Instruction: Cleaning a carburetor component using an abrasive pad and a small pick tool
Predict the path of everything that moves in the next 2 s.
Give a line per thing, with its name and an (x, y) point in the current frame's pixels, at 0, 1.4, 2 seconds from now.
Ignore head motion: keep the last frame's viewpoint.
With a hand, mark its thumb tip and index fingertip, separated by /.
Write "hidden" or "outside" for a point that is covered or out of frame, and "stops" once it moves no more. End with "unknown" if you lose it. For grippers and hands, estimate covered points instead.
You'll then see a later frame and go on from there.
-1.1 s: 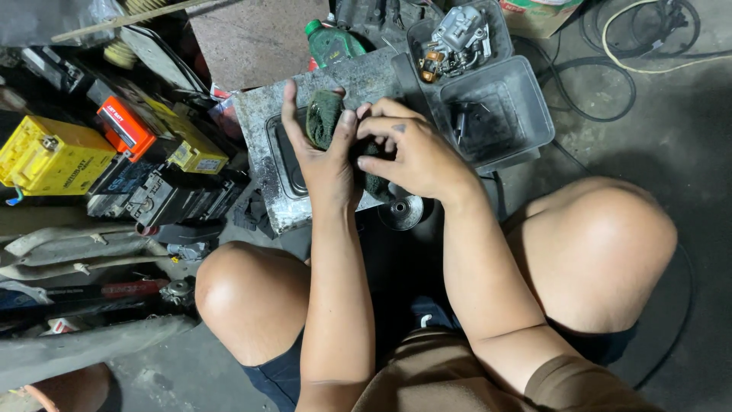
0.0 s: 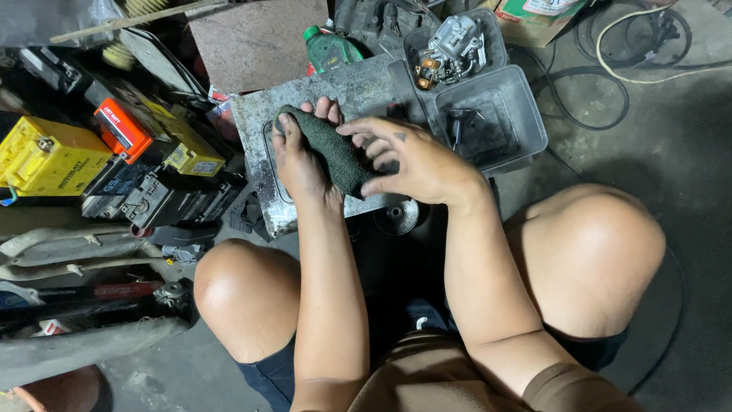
dark green abrasive pad: (328, 149) (329, 134) (359, 128)
left hand: (284, 115)/(284, 108) (299, 114)/(271, 99) (349, 114)/(347, 89)
right hand: (357, 196)/(344, 130) (355, 165)/(333, 114) (372, 149)/(365, 108)

